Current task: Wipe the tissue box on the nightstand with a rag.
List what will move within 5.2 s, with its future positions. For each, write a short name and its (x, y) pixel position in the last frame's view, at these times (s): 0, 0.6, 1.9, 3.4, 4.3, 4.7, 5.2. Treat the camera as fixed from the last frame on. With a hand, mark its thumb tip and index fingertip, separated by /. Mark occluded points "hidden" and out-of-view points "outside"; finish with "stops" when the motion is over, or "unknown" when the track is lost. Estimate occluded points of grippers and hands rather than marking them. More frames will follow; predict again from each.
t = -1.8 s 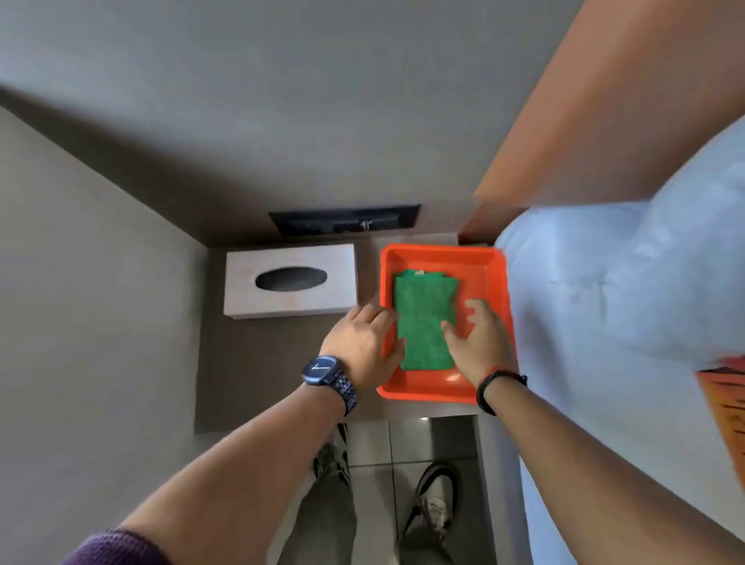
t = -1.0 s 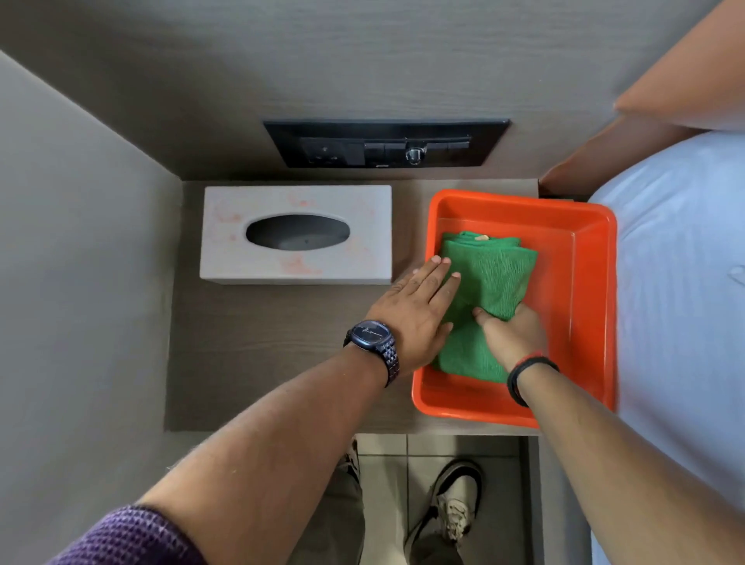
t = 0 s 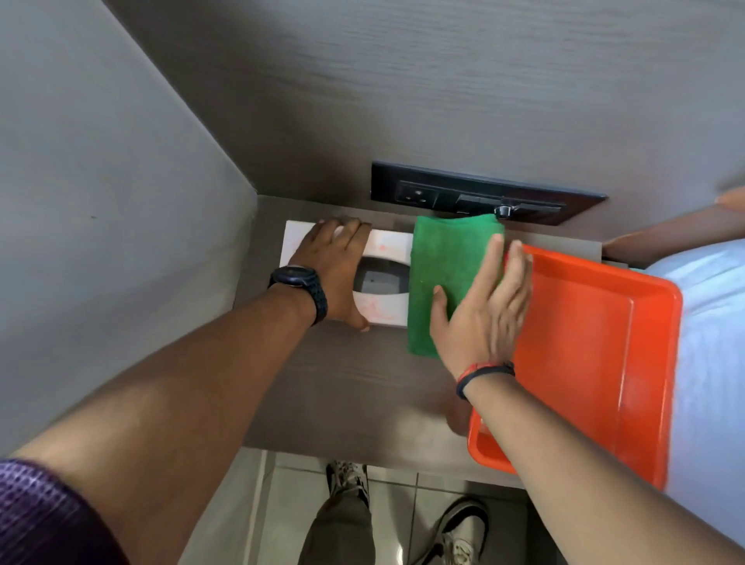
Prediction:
green rag: (452, 283) (433, 278) (406, 281) (312, 277) (325, 284) (286, 284) (321, 287)
left hand: (368, 333)/(366, 225) (327, 337)/(322, 233) (331, 337)/(320, 235) (340, 267)/(332, 217) (339, 278)/(338, 226) (306, 276)/(301, 226) (343, 284)/(342, 232)
right hand: (440, 291)/(493, 245) (395, 280)/(416, 241) (369, 281)/(387, 243) (439, 278)/(447, 238) (432, 276)/(443, 237) (408, 277)/(413, 239) (454, 295)/(458, 257)

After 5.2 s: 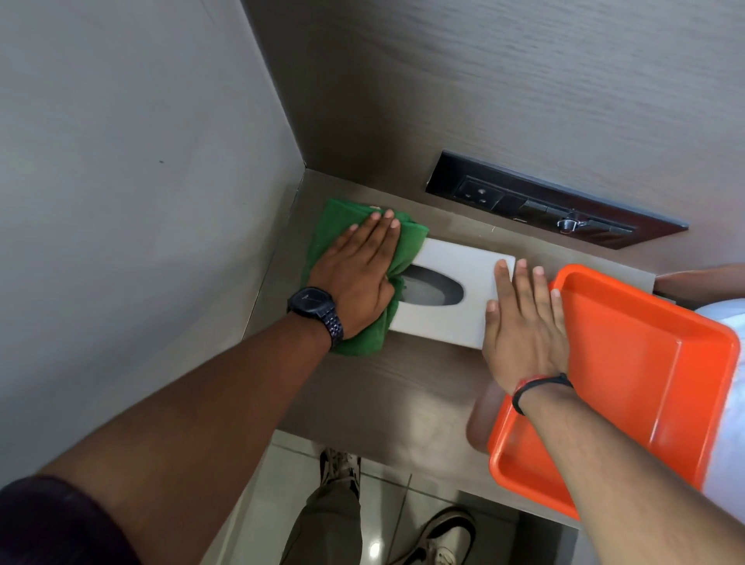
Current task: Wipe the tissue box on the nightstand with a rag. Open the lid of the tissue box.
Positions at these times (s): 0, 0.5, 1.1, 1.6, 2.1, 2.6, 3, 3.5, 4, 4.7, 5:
green rag: (361, 274) (362, 284) (483, 328) (569, 401) (580, 393) (586, 390) stops
white tissue box lid with oval slot: (417, 285) (417, 285) (417, 285) (417, 285) (417, 285) (411, 282) (417, 277) (418, 275) (419, 272) (373, 365) (376, 363)
left hand: (386, 274)/(393, 221) (368, 237)/(410, 217) (525, 296)/(541, 278) (597, 387)/(651, 351) (565, 340)/(575, 291) (368, 254)/(335, 256) (376, 256)/(355, 241) (377, 253)/(353, 226) (372, 245)/(324, 207) (335, 345)/(306, 328) (392, 331)/(332, 248)
right hand: (497, 305)/(507, 266) (358, 299)/(396, 294) (527, 350)/(544, 338) (596, 418)/(608, 416) (587, 398)/(618, 379) (462, 284)/(491, 287) (466, 285)/(485, 290) (467, 284)/(489, 286) (481, 288)/(513, 291) (428, 376)/(462, 366) (445, 364)/(509, 315)

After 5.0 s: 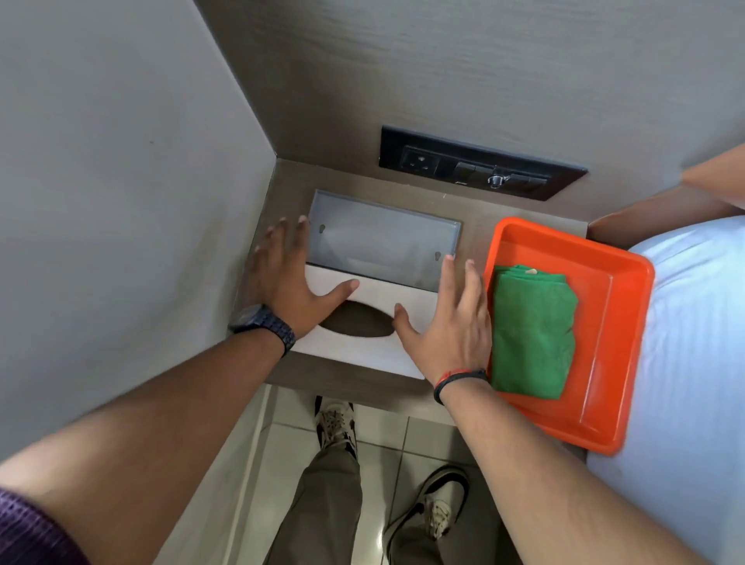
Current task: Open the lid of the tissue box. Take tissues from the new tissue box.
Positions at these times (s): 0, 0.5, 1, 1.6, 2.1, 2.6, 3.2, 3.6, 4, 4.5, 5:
left hand: (354, 280)/(300, 217) (641, 351)/(596, 340) outside unknown
right hand: (402, 305)/(451, 259) (735, 369)/outside outside unknown

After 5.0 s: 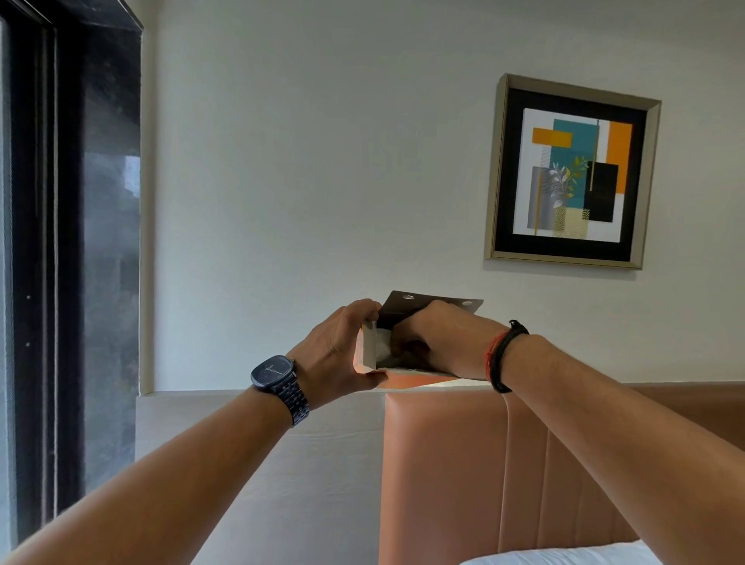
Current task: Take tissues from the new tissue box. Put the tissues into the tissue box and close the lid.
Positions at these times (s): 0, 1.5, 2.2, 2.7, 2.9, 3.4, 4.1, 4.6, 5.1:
orange Premier tissue carton: (407, 344) (413, 345) outside outside outside outside outside hidden hidden
stack of white tissues: (387, 347) (418, 243) outside outside outside outside outside outside outside
left hand: (380, 380)/(375, 310) (388, 341)/(339, 347) outside outside outside outside outside outside outside
right hand: (411, 348)/(393, 355) (476, 267)/(473, 262) outside outside outside outside outside outside outside

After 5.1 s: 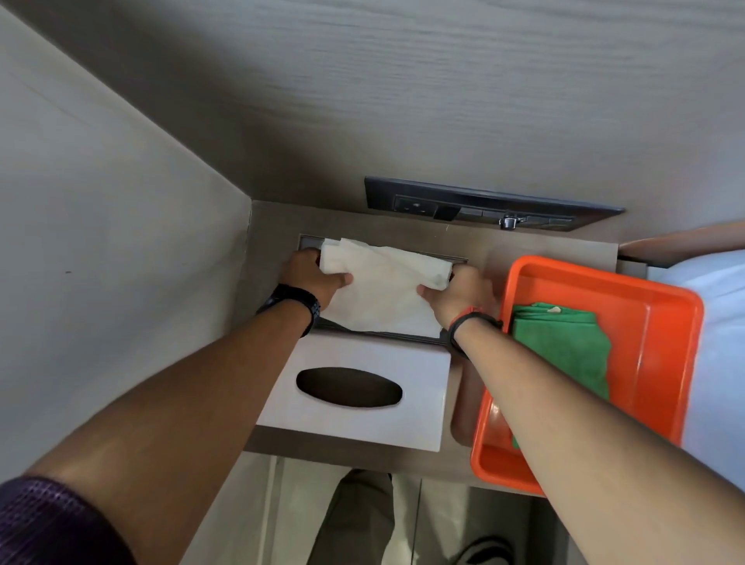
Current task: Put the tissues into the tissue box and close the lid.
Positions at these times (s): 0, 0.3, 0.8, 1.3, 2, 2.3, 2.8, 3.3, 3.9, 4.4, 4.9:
white tissue box lid with oval slot: (350, 388) (350, 388) (350, 388) (350, 388) (351, 390) (363, 348) (373, 282) stops
stack of white tissues: (384, 288) (382, 293) (383, 290) (383, 291) (371, 281) stops
left hand: (352, 275)/(335, 263) (355, 289)/(320, 267) (368, 313)/(379, 262) (362, 314)/(377, 258) (308, 381)/(278, 361) (310, 334)/(267, 300) (321, 269)/(286, 240) (325, 267)/(290, 239) (327, 272)/(290, 245) (366, 331)/(339, 237) (368, 330)/(341, 236)
right hand: (419, 285)/(437, 282) (420, 290)/(455, 272) (398, 314)/(398, 275) (398, 312)/(398, 267) (400, 390)/(431, 374) (419, 360)/(460, 339) (422, 283)/(460, 270) (424, 279)/(457, 269) (421, 282)/(468, 270) (378, 285)/(380, 281) (383, 283)/(379, 287)

